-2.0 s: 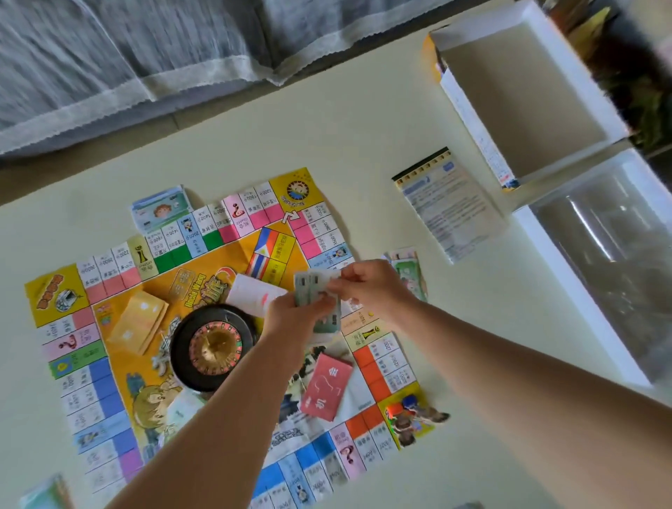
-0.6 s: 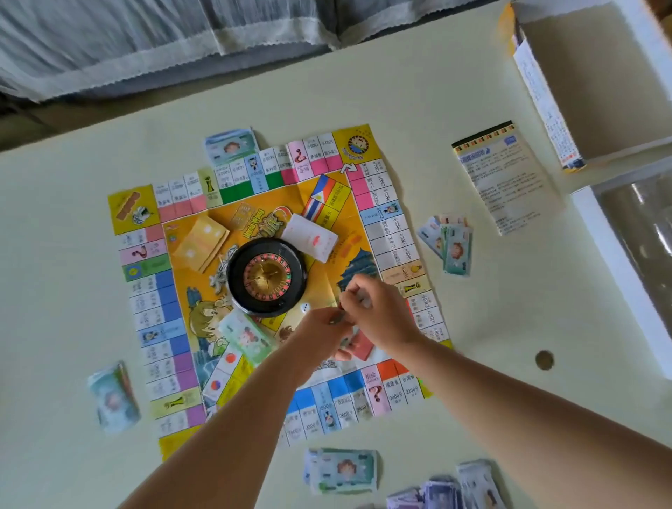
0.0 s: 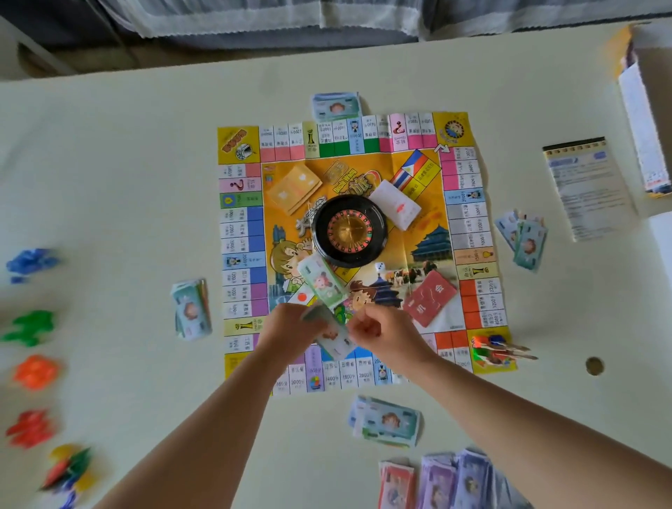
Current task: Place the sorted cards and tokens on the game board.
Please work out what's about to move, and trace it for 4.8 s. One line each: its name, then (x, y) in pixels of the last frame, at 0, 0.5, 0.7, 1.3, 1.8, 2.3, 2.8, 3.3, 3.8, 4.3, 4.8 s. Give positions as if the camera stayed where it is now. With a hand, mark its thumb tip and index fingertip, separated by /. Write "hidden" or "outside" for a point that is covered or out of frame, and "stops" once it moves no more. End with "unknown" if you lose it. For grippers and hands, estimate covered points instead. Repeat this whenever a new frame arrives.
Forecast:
stack of green play money: (332, 332) (319, 280) stops
stack of red play money: (396, 487) (396, 487) (396, 487) (396, 487) (396, 487) (389, 472) (390, 489) outside (362, 494) (353, 479) (361, 476)
left hand: (321, 320)/(322, 324) (308, 294)/(304, 290) (314, 294)/(314, 293) (310, 323)/(317, 320) (341, 470)/(351, 468) outside outside outside outside outside/(342, 507) outside
right hand: (351, 332)/(349, 329) (340, 285)/(338, 283) (344, 284)/(347, 275) (351, 313)/(341, 308) (384, 455)/(375, 453) (405, 508)/(388, 470) outside/(388, 489) outside outside (370, 504)/(362, 495) outside

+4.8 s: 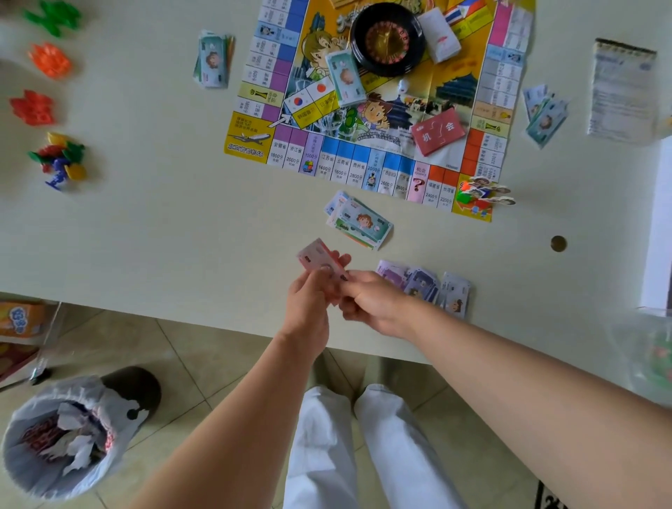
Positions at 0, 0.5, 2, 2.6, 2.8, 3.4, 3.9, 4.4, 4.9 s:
stack of red play money: (322, 262) (336, 264) (162, 96) (230, 38) (283, 23) outside outside (463, 7) (523, 75)
red play banknote: hidden (341, 257) hidden (369, 224) stops
red play banknote: hidden hidden hidden (249, 24) (304, 7) outside outside stops
red play banknote: hidden hidden hidden hidden hidden hidden hidden (470, 1) (543, 117)
left hand: (328, 274)/(341, 260) (350, 261)/(352, 252) (170, 95)/(168, 75) (259, 35)/(255, 30) (313, 28)/(305, 16) outside outside (480, 12)/(478, 3) (532, 74)/(543, 77)
right hand: (328, 285)/(319, 283) (359, 259)/(364, 263) (215, 74)/(224, 73) (261, 42)/(264, 44) (310, 12)/(314, 21) outside outside outside/(475, 1) (559, 111)/(564, 116)

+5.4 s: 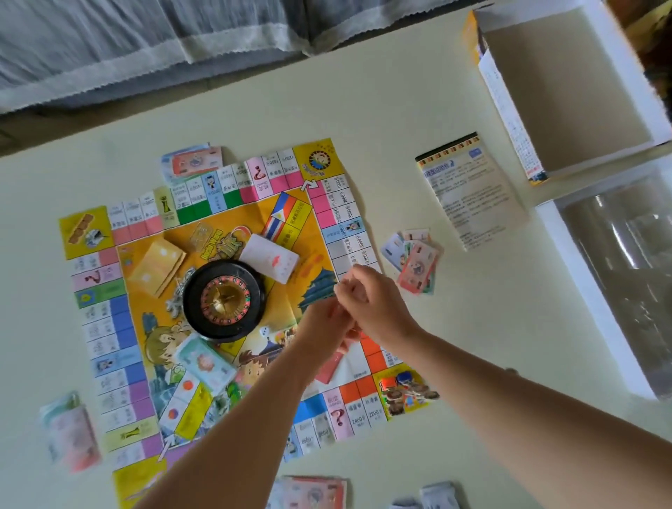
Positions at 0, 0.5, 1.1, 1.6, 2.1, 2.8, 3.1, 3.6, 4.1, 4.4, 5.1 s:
stack of red play money: (344, 342) (239, 403) (201, 365) stops
left hand: (351, 308)/(359, 320) (232, 396)/(227, 392) (199, 390)/(193, 378) (192, 419)/(197, 400) outside outside outside outside outside outside outside
right hand: (335, 283)/(341, 292) (262, 408)/(267, 403) (223, 372)/(239, 361) (241, 398)/(234, 393) (330, 507)/outside outside outside outside outside outside outside

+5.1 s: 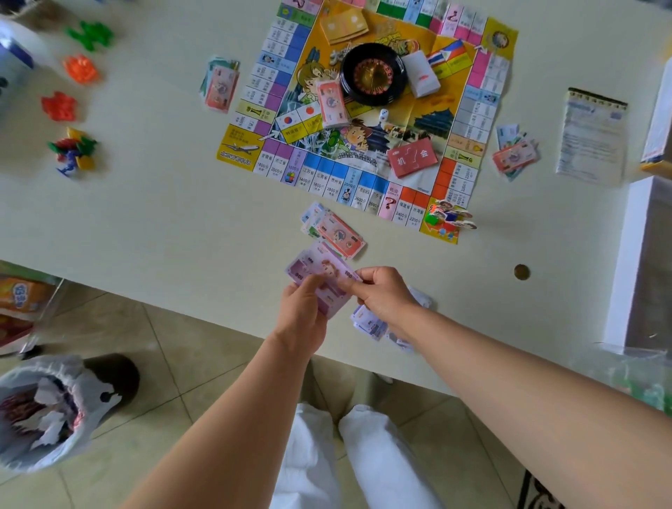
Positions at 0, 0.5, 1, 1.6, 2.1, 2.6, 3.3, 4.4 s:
stack of purple play money: (317, 281) (292, 254) (266, 200) (178, 110) (210, 89) (313, 63) (371, 0) (484, 127)
purple play banknote: (333, 267) (344, 233) (338, 237) stops
purple play banknote: hidden hidden hidden hidden hidden (328, 56) outside outside
left hand: (330, 277)/(334, 269) (301, 248)/(304, 238) (281, 185)/(277, 184) (178, 101)/(187, 87) (222, 80)/(217, 68) (324, 54)/(322, 54) outside (499, 118)/(514, 120)
right hand: (337, 279)/(341, 289) (350, 242)/(357, 247) (288, 194)/(294, 198) (216, 95)/(216, 96) (218, 70)/(224, 76) (339, 34)/(341, 33) outside (533, 125)/(544, 123)

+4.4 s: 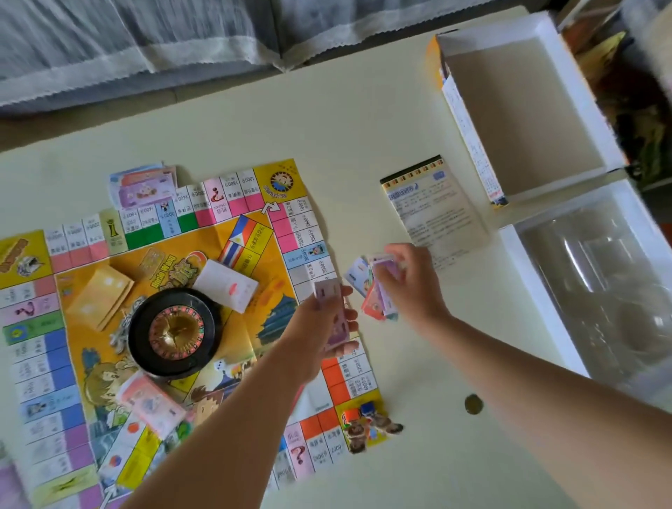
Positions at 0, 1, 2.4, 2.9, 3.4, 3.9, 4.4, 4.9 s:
stack of purple play money: (332, 313) (162, 459) (152, 400) stops
left hand: (340, 302)/(356, 294) (155, 457)/(138, 440) outside outside outside outside outside outside
right hand: (377, 267)/(385, 251) (188, 465)/(197, 455) outside outside outside outside outside outside

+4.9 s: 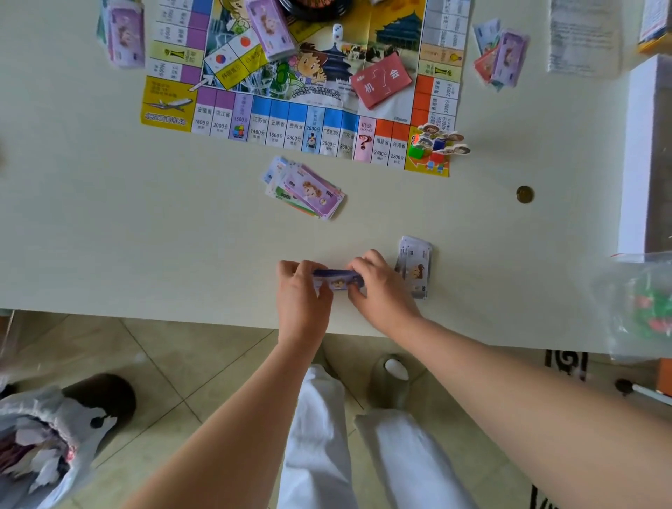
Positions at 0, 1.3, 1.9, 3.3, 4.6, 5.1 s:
stack of blue-violet play money: (338, 279) (279, 209) (256, 186) (102, 20) outside outside
blue-violet play banknote: hidden (279, 171) (299, 156) (210, 82) hidden hidden
left hand: (322, 284)/(322, 268) (293, 199)/(295, 185) (273, 182)/(270, 172) (109, 4)/outside outside outside
right hand: (348, 280)/(350, 275) (311, 196)/(318, 203) (311, 174)/(335, 165) outside outside outside

